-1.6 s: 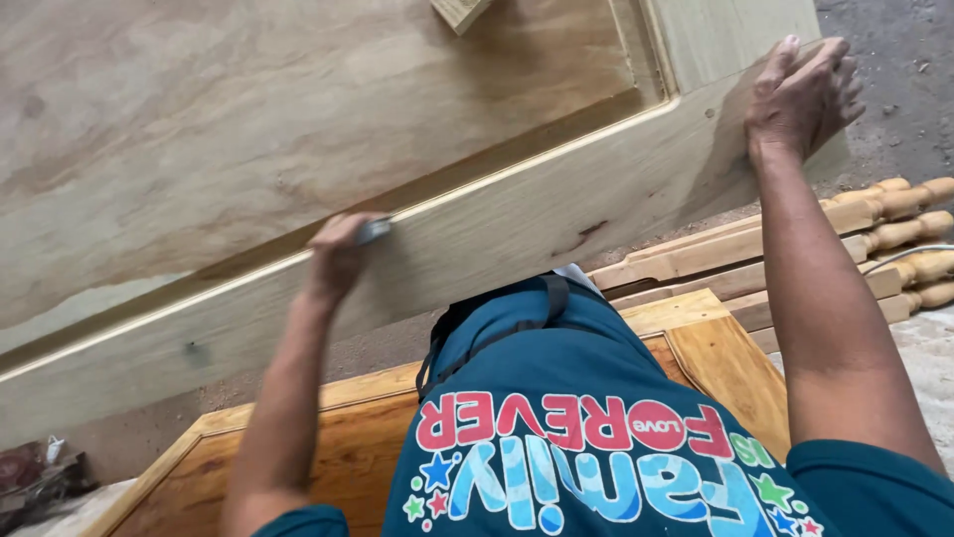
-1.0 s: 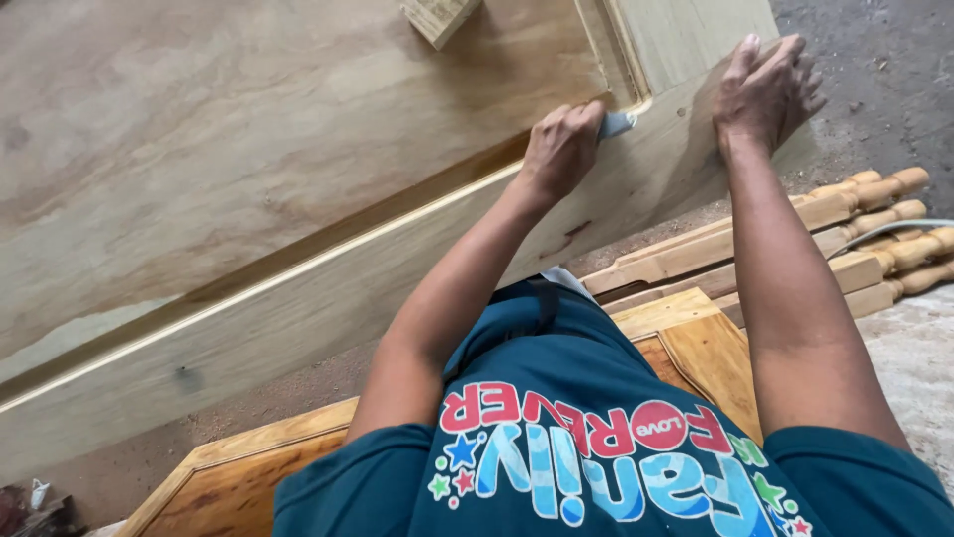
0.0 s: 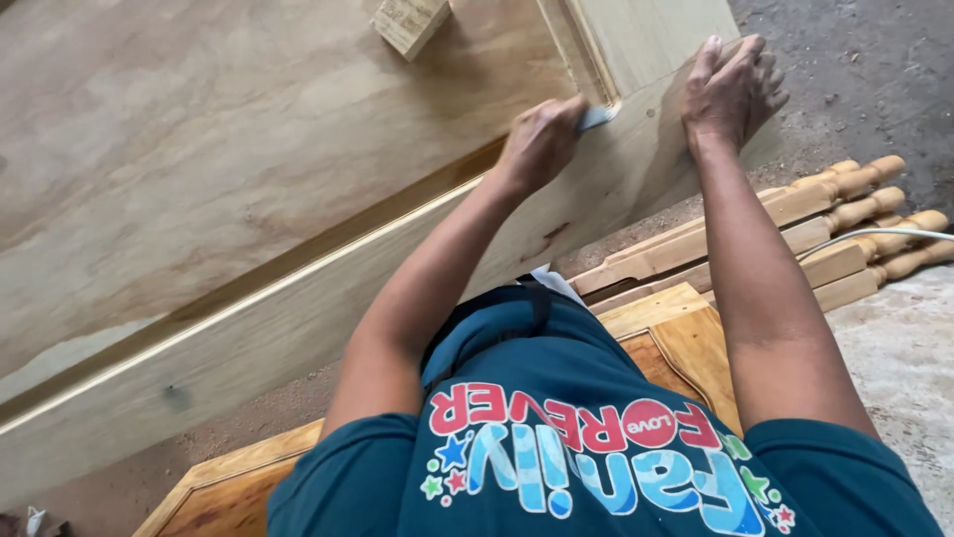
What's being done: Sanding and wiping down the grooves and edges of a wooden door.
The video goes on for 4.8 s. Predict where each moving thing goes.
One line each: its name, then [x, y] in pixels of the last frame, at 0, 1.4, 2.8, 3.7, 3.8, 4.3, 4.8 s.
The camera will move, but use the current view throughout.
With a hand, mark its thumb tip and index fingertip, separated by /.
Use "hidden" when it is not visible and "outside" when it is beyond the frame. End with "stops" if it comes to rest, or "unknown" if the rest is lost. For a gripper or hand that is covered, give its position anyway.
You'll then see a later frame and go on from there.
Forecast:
folded gray sandpaper: [595, 118] [424, 181] [566, 105] [583, 94] [585, 93] [584, 97] [569, 103]
left hand: [571, 112]/[564, 126] [430, 202]/[429, 180] [551, 131]/[553, 114] [567, 120]/[572, 100] [570, 120]/[573, 103] [576, 116]/[574, 106] [557, 116]/[557, 113]
right hand: [713, 41]/[734, 53] [710, 40]/[730, 49] [713, 42]/[749, 35] [710, 41]/[743, 40] [708, 41]/[733, 50] stops

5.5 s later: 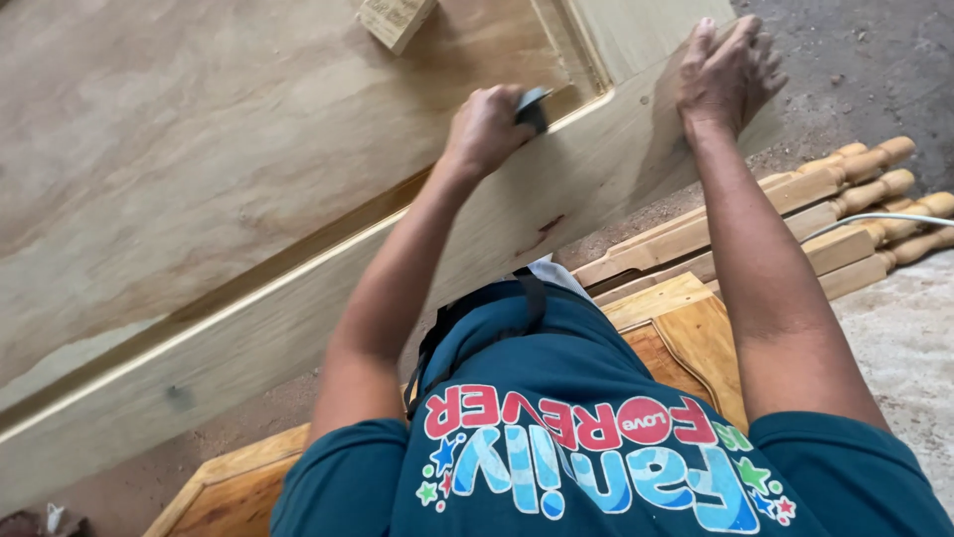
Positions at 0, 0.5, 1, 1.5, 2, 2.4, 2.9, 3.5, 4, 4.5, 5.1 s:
folded gray sandpaper: [531, 107] [281, 253] [435, 170] [139, 341] [273, 259] [194, 328] [432, 192] [170, 337] [455, 176] [504, 149] [325, 262]
left hand: [523, 131]/[524, 112] [295, 265]/[292, 253] [414, 178]/[413, 181] [158, 346]/[150, 344] [273, 269]/[271, 264] [191, 327]/[197, 315] [406, 186]/[407, 196] [170, 334]/[173, 326] [434, 176]/[433, 174] [482, 146]/[485, 143] [320, 256]/[324, 250]
right hand: [706, 21]/[728, 33] [708, 12]/[732, 27] [711, 28]/[741, 33] [631, 128]/[633, 129] [611, 142]/[615, 141] [613, 139]/[632, 142] [600, 143]/[643, 119] [597, 145]/[634, 128] [593, 147]/[642, 127] [572, 155]/[626, 128] [534, 154]/[553, 117]

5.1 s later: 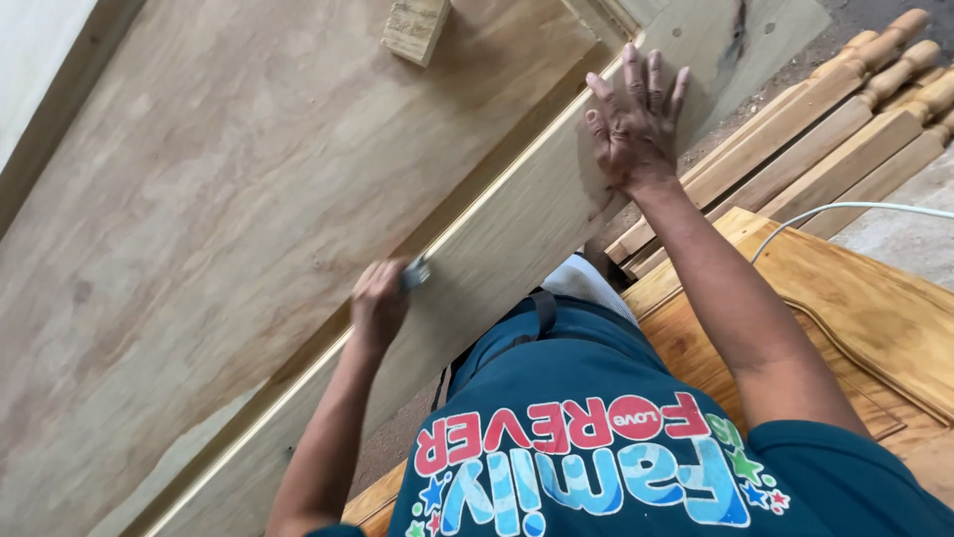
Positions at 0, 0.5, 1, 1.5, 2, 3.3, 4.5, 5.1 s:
folded gray sandpaper: [414, 274] [622, 55] [406, 241] [412, 243] [459, 202] [538, 114] [584, 82] [344, 324]
left hand: [408, 270]/[411, 262] [598, 61]/[593, 64] [415, 240]/[409, 242] [412, 235]/[408, 245] [459, 196]/[449, 202] [546, 105]/[525, 119] [570, 78]/[562, 86] [332, 310]/[330, 320]
right hand: [591, 108]/[596, 70] [610, 103]/[623, 62] [547, 96]/[585, 28] [517, 120]/[542, 32] [561, 67]/[560, 43] [695, 24]/outside [687, 29]/outside [641, 76]/[641, 51]

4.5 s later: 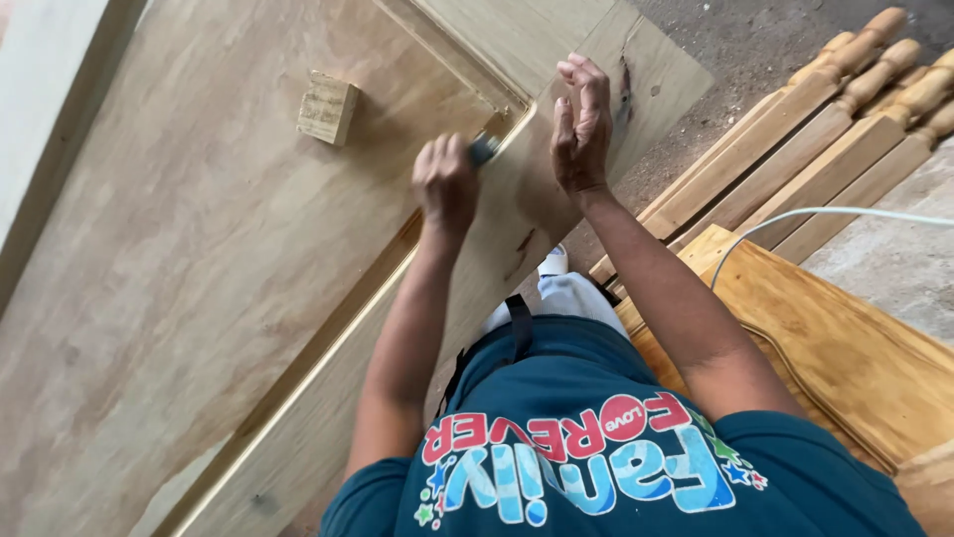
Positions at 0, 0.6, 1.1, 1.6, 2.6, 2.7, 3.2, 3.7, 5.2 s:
folded gray sandpaper: [481, 149] [296, 378] [293, 377] [264, 422] [233, 432] [234, 432] [291, 372] [423, 209] [198, 496]
left hand: [467, 147]/[460, 155] [284, 366]/[282, 375] [280, 367]/[276, 366] [251, 413]/[245, 417] [229, 422]/[225, 435] [230, 422]/[226, 431] [278, 364]/[274, 375] [403, 209]/[402, 212] [186, 487]/[184, 499]
right hand: [564, 99]/[560, 70] [540, 137]/[534, 116] [467, 206]/[495, 171] [506, 180]/[524, 169] [505, 179]/[522, 174] [503, 181]/[518, 175] [513, 187]/[531, 172] [472, 206]/[497, 174] [363, 260]/[402, 228]

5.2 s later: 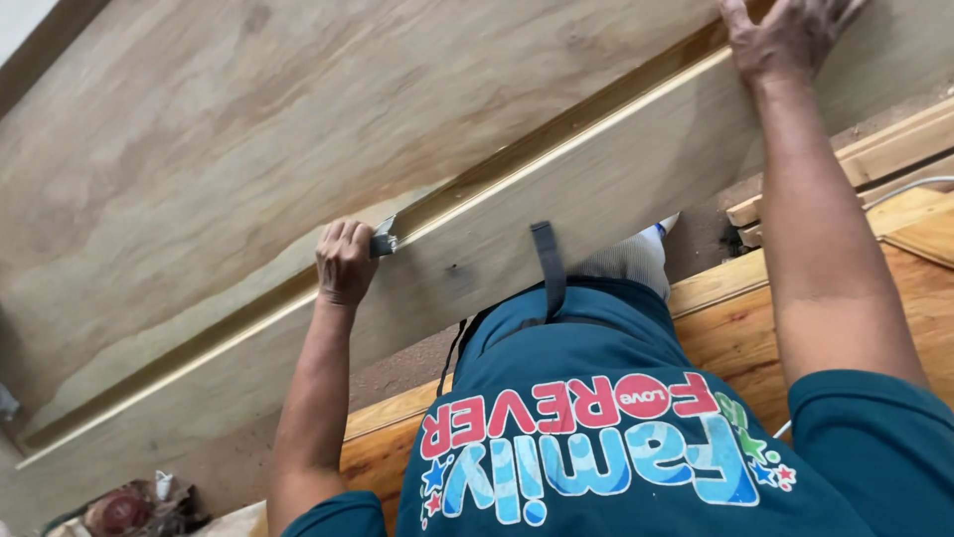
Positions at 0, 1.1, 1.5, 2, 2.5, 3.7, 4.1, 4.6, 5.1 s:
folded gray sandpaper: [382, 242] outside outside outside [507, 178] [398, 240] [508, 179] [356, 270] [226, 357]
left hand: [371, 225]/[367, 237] outside outside outside [490, 166]/[488, 171] [394, 224]/[388, 237] [492, 167]/[483, 165] [343, 264]/[336, 260] [224, 342]/[216, 350]
right hand: outside outside outside outside [753, 21]/outside [642, 71]/[717, 6] [610, 99]/[667, 41] [499, 159]/[568, 99] [507, 166]/[567, 118]

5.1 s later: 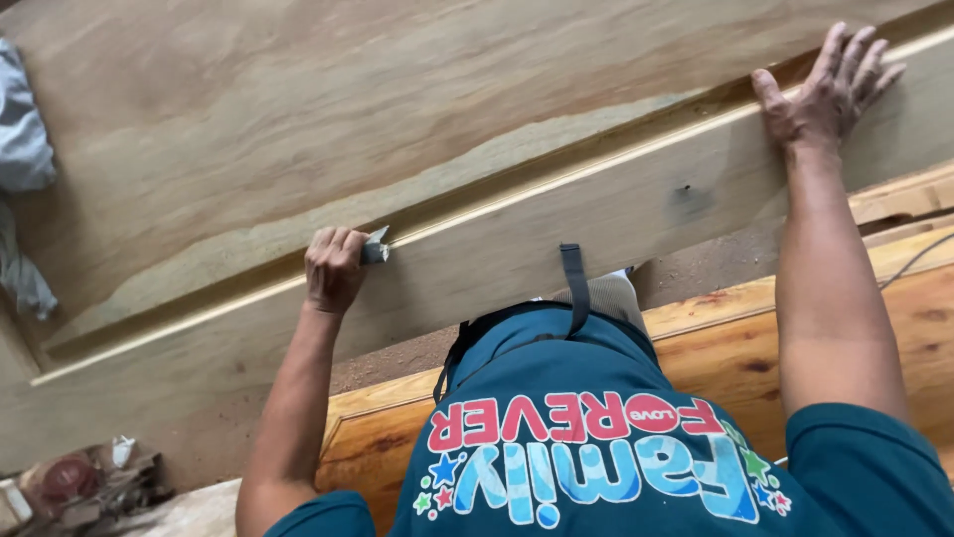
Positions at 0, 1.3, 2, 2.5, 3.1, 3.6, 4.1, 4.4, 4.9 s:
folded gray sandpaper: [374, 249] [439, 207] [801, 68] [774, 66] [480, 187] [720, 96] outside [700, 80] [425, 179]
left hand: [376, 230]/[365, 239] [447, 184]/[436, 197] [796, 47]/[782, 57] [774, 56]/[760, 57] [480, 172]/[475, 182] [722, 77]/[706, 89] outside [694, 90]/[690, 77] [447, 190]/[421, 178]

